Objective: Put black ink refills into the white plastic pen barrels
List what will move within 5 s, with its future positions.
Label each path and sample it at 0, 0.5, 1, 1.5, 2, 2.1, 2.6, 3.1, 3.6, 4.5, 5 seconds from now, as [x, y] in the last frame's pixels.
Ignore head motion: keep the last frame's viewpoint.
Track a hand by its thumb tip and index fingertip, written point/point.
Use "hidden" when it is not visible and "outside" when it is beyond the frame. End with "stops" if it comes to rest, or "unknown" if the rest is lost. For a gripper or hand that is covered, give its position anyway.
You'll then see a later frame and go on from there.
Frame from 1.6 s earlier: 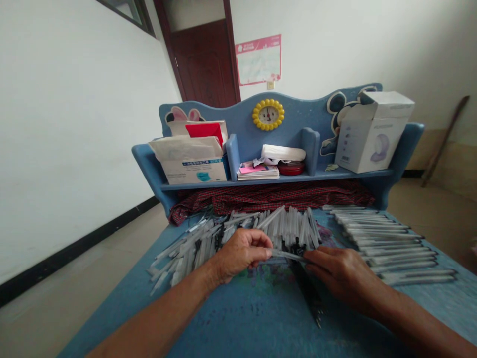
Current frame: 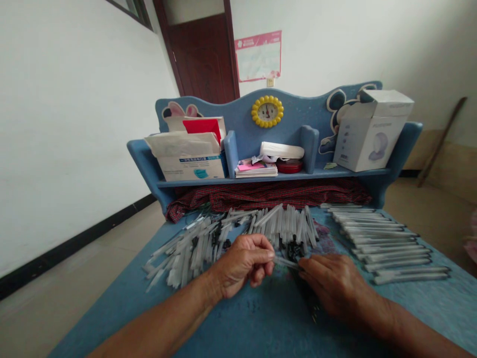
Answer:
translucent white pen with black refill: [286, 263] [286, 252] [356, 220] hidden hidden hidden hidden hidden hidden hidden hidden
translucent white pen barrel: hidden hidden hidden hidden hidden hidden hidden [252, 225] [251, 226] [259, 240] [261, 245]
left hand: [277, 257]/[271, 256] [280, 247]/[274, 251] [253, 222]/[252, 225] [234, 221]/[235, 223] [243, 234]/[244, 237] [246, 237]/[245, 239] [248, 238]/[245, 243] [256, 230]/[251, 236] [255, 230]/[251, 236] [261, 237]/[258, 241] [263, 242]/[263, 248]
right hand: [304, 274]/[302, 280] [304, 262]/[305, 267] [372, 217]/[368, 221] [379, 225]/[369, 224] unknown

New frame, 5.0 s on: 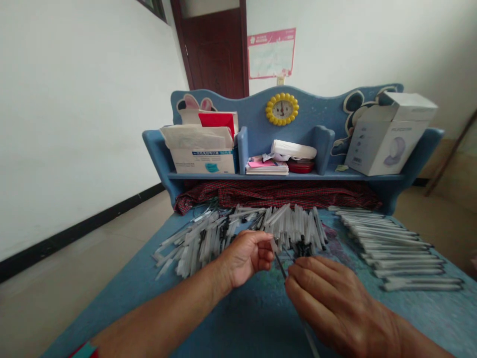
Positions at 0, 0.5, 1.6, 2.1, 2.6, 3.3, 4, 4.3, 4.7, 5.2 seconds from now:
black ink refill: [294, 296] [283, 270] hidden hidden hidden hidden hidden hidden hidden hidden
left hand: [274, 238]/[273, 244] [279, 240]/[280, 242] [271, 231]/[271, 231] [275, 234]/[277, 232] [280, 238]/[280, 241] [280, 240]/[281, 242] [280, 239]/[279, 242] [280, 239]/[279, 243] [282, 240]/[280, 244] [281, 239]/[276, 238]
right hand: [304, 306]/[288, 300] [302, 263]/[293, 257] [308, 255]/[306, 256] [299, 268]/[297, 265] [302, 270]/[289, 272] [302, 265]/[297, 270] [301, 264]/[298, 262] [299, 263]/[297, 260] [298, 261]/[298, 258] [299, 261]/[299, 265]

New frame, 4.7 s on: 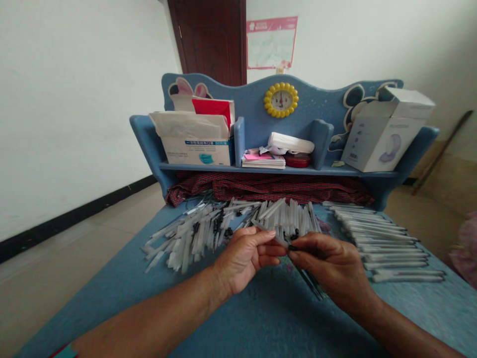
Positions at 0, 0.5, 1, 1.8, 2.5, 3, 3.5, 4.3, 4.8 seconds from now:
translucent white pen barrel: [271, 234] [268, 232] [267, 230] [266, 229] [265, 228] [265, 225] [264, 228] [267, 228] [268, 231]
left hand: [276, 234]/[274, 237] [275, 232]/[270, 232] [276, 233]/[270, 232] [275, 232]/[267, 228] [274, 231]/[265, 228] [273, 228]/[265, 225] [272, 230]/[262, 226] [275, 233]/[266, 226] [276, 237]/[268, 227]
right hand: [292, 255]/[292, 251] [292, 254]/[293, 258] [293, 253]/[296, 263] [292, 252]/[297, 266] [288, 253]/[289, 254] [286, 249]/[288, 260] [284, 250]/[285, 253] [285, 250]/[290, 266] [290, 249]/[288, 271]

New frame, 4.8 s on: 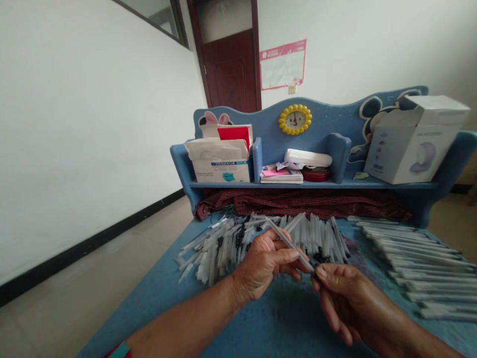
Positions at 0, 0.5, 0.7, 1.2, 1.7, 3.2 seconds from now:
translucent white pen barrel: [291, 246] [293, 252] [291, 251] [314, 225] [308, 233] [296, 250]
left hand: [299, 253]/[290, 242] [295, 250]/[291, 251] [302, 256]/[298, 257] [259, 214]/[256, 211] [265, 227]/[265, 225] [268, 236]/[269, 235]
right hand: [315, 266]/[313, 290] [319, 264]/[322, 297] [319, 270]/[323, 298] [333, 249]/[338, 275] [326, 252]/[335, 275] [322, 267]/[322, 280]

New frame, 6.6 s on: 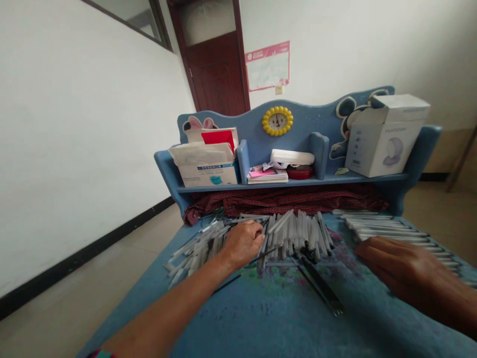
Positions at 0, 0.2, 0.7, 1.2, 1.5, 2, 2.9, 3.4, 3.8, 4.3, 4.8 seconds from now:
translucent white pen barrel: hidden hidden [273, 213] [252, 234] [251, 242] [260, 251] [267, 261] [261, 248] [262, 246] [265, 252] [267, 253]
black ink refill: hidden hidden hidden hidden hidden [258, 310] [267, 296] hidden hidden hidden hidden
left hand: [263, 236]/[264, 237] [274, 229]/[275, 230] [267, 227]/[268, 226] [256, 244]/[256, 237] [255, 245]/[255, 241] [263, 251]/[265, 248] [270, 257]/[270, 256] [263, 245]/[264, 245] [264, 248]/[265, 244] [268, 253]/[269, 249] [270, 254]/[270, 250]
right hand: [363, 259]/[361, 272] [334, 264]/[335, 280] [307, 274]/[312, 277] [309, 279]/[308, 286] [295, 276]/[294, 289] [279, 322]/[264, 317] [278, 307]/[267, 299] [327, 248]/[324, 249] [319, 249]/[319, 253] [310, 263]/[309, 270] [297, 283]/[293, 290]

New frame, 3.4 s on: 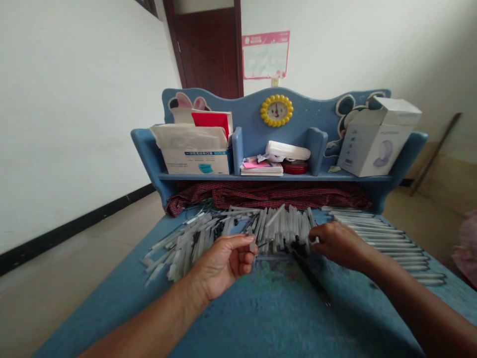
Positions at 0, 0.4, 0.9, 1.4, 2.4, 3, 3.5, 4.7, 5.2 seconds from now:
small black pen end plug: hidden hidden hidden hidden [270, 270] [269, 266] [271, 261] stops
left hand: [254, 240]/[255, 241] [256, 243]/[257, 239] [259, 248]/[260, 244] [262, 250]/[262, 245] [267, 250]/[264, 243] [272, 258]/[267, 246] [270, 256]/[263, 249] stops
right hand: [317, 244]/[313, 245] [309, 245]/[308, 249] [301, 259]/[299, 266] [287, 279]/[283, 286] [270, 277]/[273, 283] [272, 277]/[270, 279] [272, 268]/[280, 279] [270, 259]/[270, 276] [267, 265]/[273, 270]

